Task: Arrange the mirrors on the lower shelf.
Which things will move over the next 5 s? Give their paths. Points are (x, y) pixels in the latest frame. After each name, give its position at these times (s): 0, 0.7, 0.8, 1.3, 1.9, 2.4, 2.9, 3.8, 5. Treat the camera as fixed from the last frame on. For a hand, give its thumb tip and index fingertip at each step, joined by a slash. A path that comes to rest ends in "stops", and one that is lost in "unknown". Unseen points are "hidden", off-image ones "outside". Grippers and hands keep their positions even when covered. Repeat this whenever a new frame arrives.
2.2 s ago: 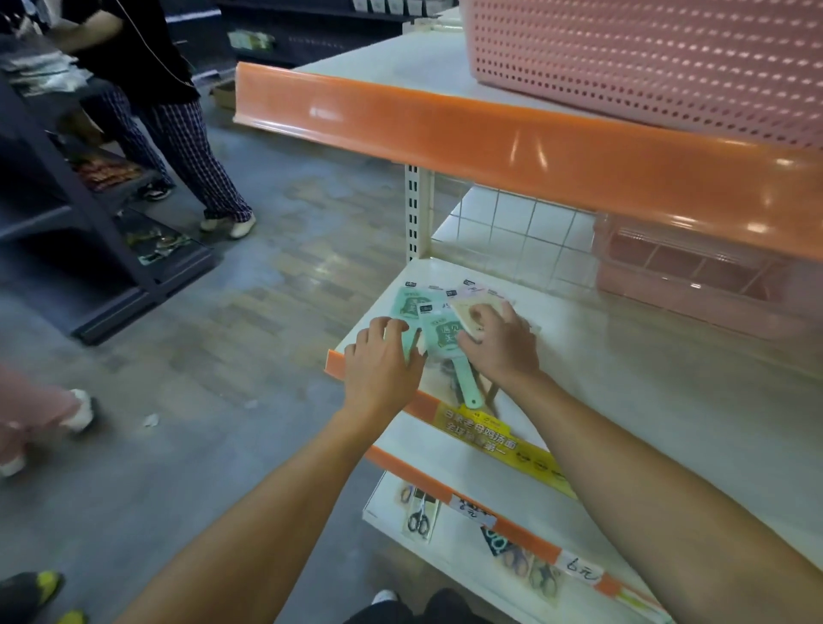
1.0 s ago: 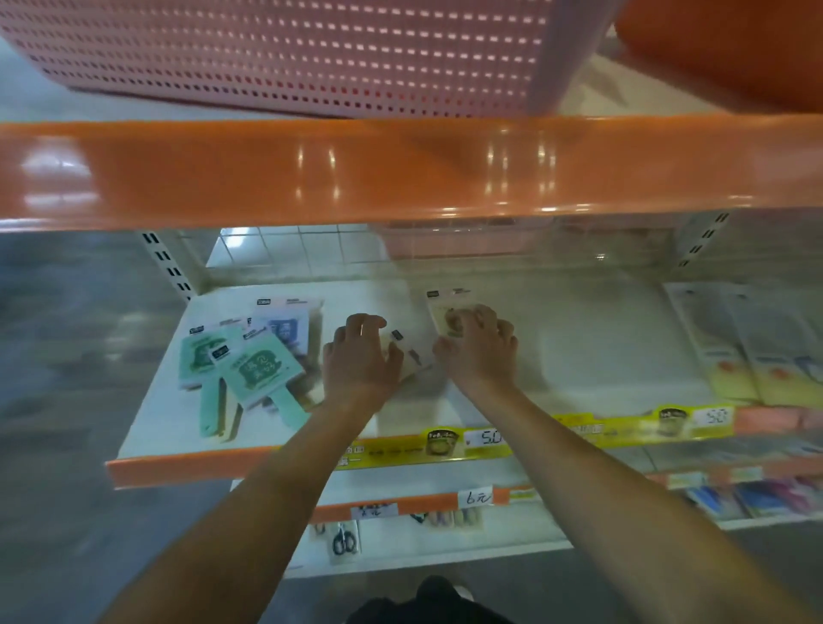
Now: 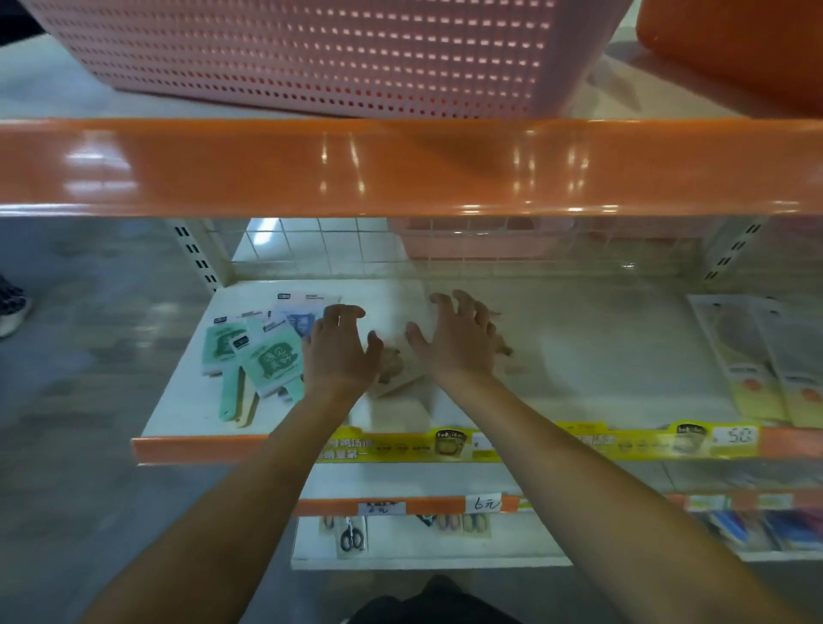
yellow hand mirror: (392, 367) (353, 375) (374, 363) (380, 354) (425, 343) stops
left hand: (372, 333)/(361, 313) (325, 353)/(311, 331) (331, 352)/(319, 331) (350, 379)/(342, 354) (384, 366)/(377, 345) (396, 352)/(390, 330) (411, 356)/(403, 333) (281, 369)/(265, 348) (234, 381)/(222, 360)
right hand: (413, 322)/(436, 295) (374, 379)/(373, 354) (385, 379)/(376, 355) (372, 375)/(389, 358) (404, 361)/(424, 340) (447, 346)/(446, 326) (456, 354)/(456, 335) (326, 355)/(338, 327) (265, 381)/(295, 343)

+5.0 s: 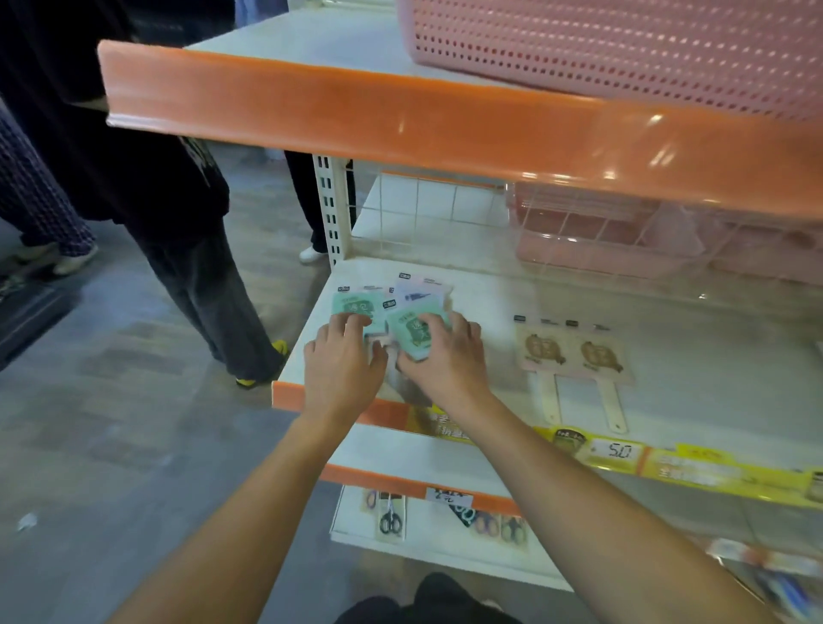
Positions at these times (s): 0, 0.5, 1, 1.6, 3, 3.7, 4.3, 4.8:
green hand mirror: (417, 329) (547, 336) (644, 354) (633, 349) (661, 360) (654, 360) (658, 361) (646, 362)
left hand: (374, 345)/(363, 324) (513, 335)/(507, 328) (624, 367)/(620, 340) (619, 375)/(620, 338) (605, 355)/(602, 330) (596, 355)/(591, 332) (573, 351)/(566, 333) (562, 349)/(554, 332)
right hand: (400, 350)/(425, 320) (522, 372)/(552, 338) (637, 385)/(632, 348) (617, 388)/(627, 342) (636, 368)/(653, 352) (626, 371)/(638, 352) (605, 375)/(615, 350) (593, 373)/(605, 348)

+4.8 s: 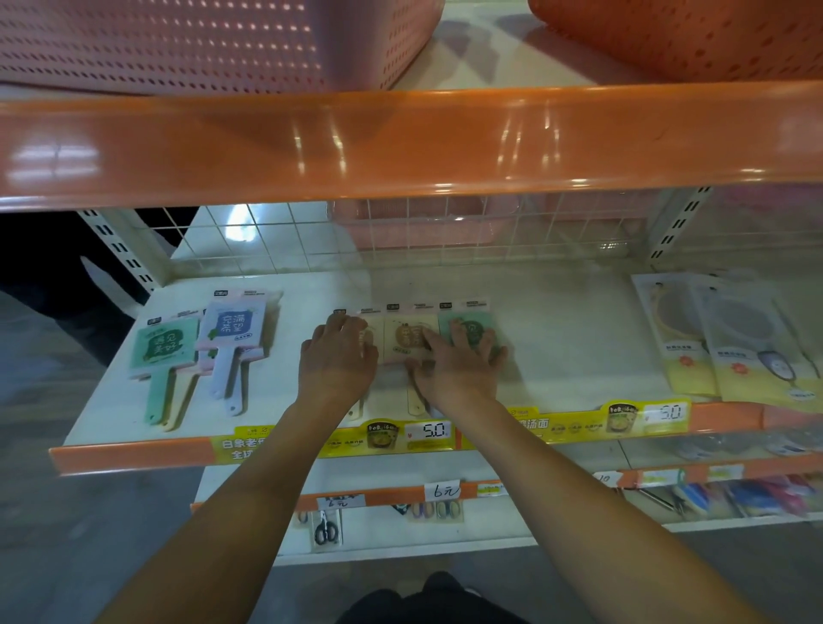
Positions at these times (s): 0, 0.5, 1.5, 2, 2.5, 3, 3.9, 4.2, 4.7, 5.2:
blue hand mirror: (233, 323) (233, 323) (220, 325) (221, 325) (330, 308) (353, 325) (356, 338) (356, 338) (363, 338) (363, 338)
left hand: (367, 341)/(364, 324) (317, 361)/(309, 337) (151, 391)/(141, 371) (144, 389)/(139, 368) (273, 355)/(267, 334) (288, 349)/(283, 328) (285, 355)/(280, 337) (281, 359)/(276, 340) (197, 371)/(185, 353) (156, 382)/(143, 364)
right hand: (409, 357)/(427, 327) (366, 343)/(378, 310) (192, 351)/(208, 319) (191, 353)/(208, 329) (298, 333)/(325, 319) (320, 342)/(353, 324) (318, 360)/(345, 344) (312, 363)/(345, 337) (243, 356)/(263, 321) (188, 363)/(213, 329)

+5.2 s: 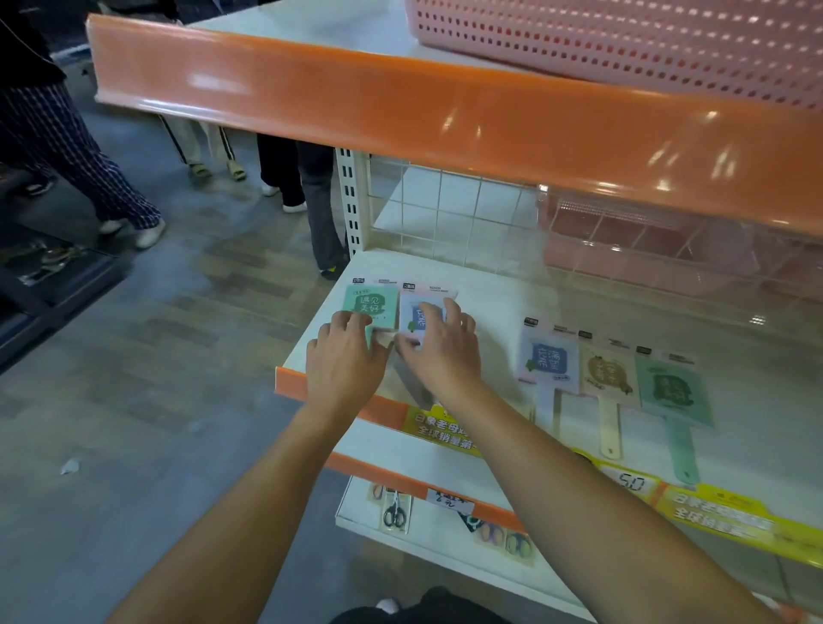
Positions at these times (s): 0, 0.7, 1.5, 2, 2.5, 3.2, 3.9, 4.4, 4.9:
blue hand mirror: (424, 314) (429, 315) (618, 350) (615, 358) (607, 369) (606, 370) (611, 366) (613, 374) (613, 374)
left hand: (375, 340)/(365, 320) (365, 345)/(358, 325) (572, 365)/(566, 338) (569, 362)/(561, 337) (567, 367)/(559, 346) (560, 371)/(555, 346) (551, 369)/(544, 344) (429, 356)/(422, 333) (296, 360)/(286, 344)
right hand: (401, 331)/(423, 306) (405, 334)/(423, 321) (591, 368)/(616, 358) (594, 372)/(614, 359) (591, 385)/(607, 368) (583, 396)/(606, 364) (568, 387)/(587, 353) (470, 357)/(480, 324) (341, 325)/(356, 296)

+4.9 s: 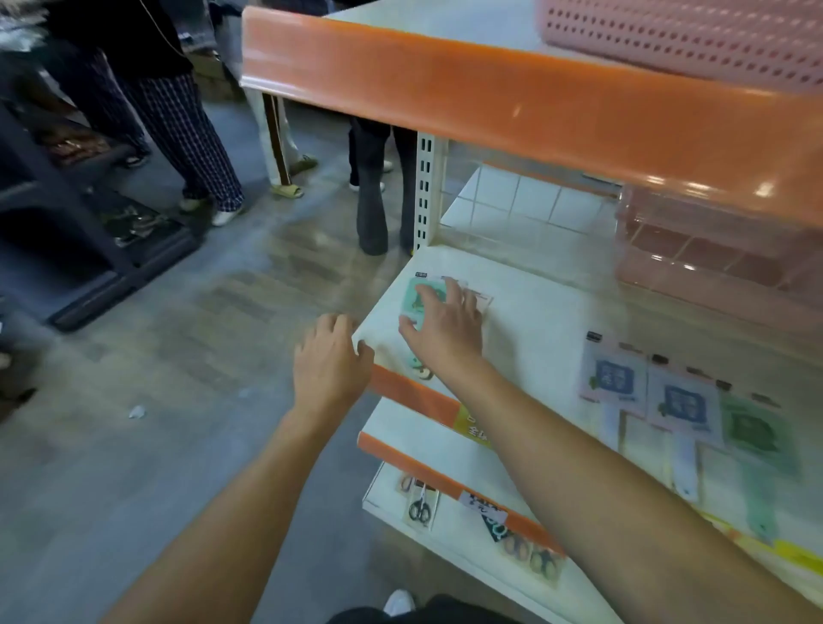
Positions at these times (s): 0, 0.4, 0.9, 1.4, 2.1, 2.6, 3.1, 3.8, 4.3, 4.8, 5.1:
green hand mirror: (426, 300) (435, 308) (500, 305) (707, 374) (767, 425) (773, 430) (789, 439) (789, 439) (789, 439) (777, 432) (764, 430)
left hand: (359, 343)/(350, 327) (365, 340)/(359, 323) (446, 341)/(441, 319) (634, 390)/(625, 366) (667, 407)/(662, 380) (666, 406)/(660, 380) (640, 408)/(632, 380) (617, 407)/(612, 380) (615, 402)/(609, 377) (617, 399)/(612, 372) (661, 404)/(657, 378)
right hand: (404, 316)/(421, 289) (413, 325)/(432, 310) (477, 329)/(495, 310) (677, 393)/(701, 381) (736, 429)/(751, 421) (760, 436)/(759, 421) (703, 451)/(716, 430) (682, 461)/(707, 446) (674, 459)/(699, 433) (728, 446)/(750, 433) (761, 442)/(778, 417)

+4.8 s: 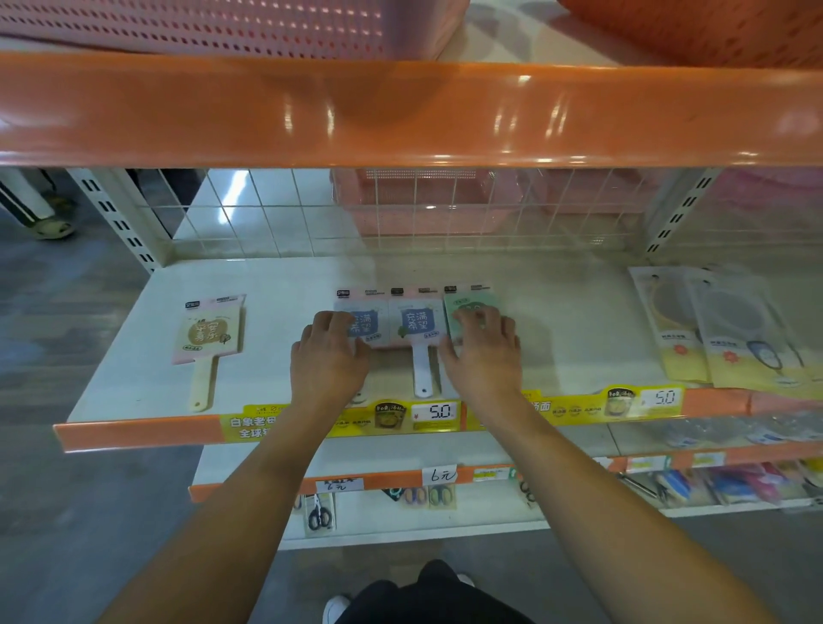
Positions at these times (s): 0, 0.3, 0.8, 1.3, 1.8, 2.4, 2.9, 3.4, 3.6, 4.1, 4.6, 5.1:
yellow hand mirror: (208, 332) (208, 332) (208, 332) (208, 332) (208, 332) (208, 332) (218, 330) (251, 304) (310, 292) (414, 311) stops
left hand: (356, 342)/(349, 321) (388, 330)/(383, 310) (408, 319)/(398, 300) (399, 329)/(390, 311) (335, 338)/(325, 317) (136, 383)/(124, 363) (130, 381)/(121, 363) (173, 355)/(166, 338) (237, 338)/(230, 321) (342, 327)/(334, 309) (344, 336)/(336, 317) (347, 336)/(340, 314)
right hand: (446, 340)/(459, 322) (467, 326)/(477, 301) (464, 330)/(471, 307) (456, 336)/(467, 308) (386, 323)/(393, 288) (202, 359)/(208, 327) (170, 360)/(190, 335) (215, 338)/(234, 317) (276, 326)/(298, 310) (388, 333)/(405, 317) (389, 341)/(401, 313) (391, 339)/(404, 308)

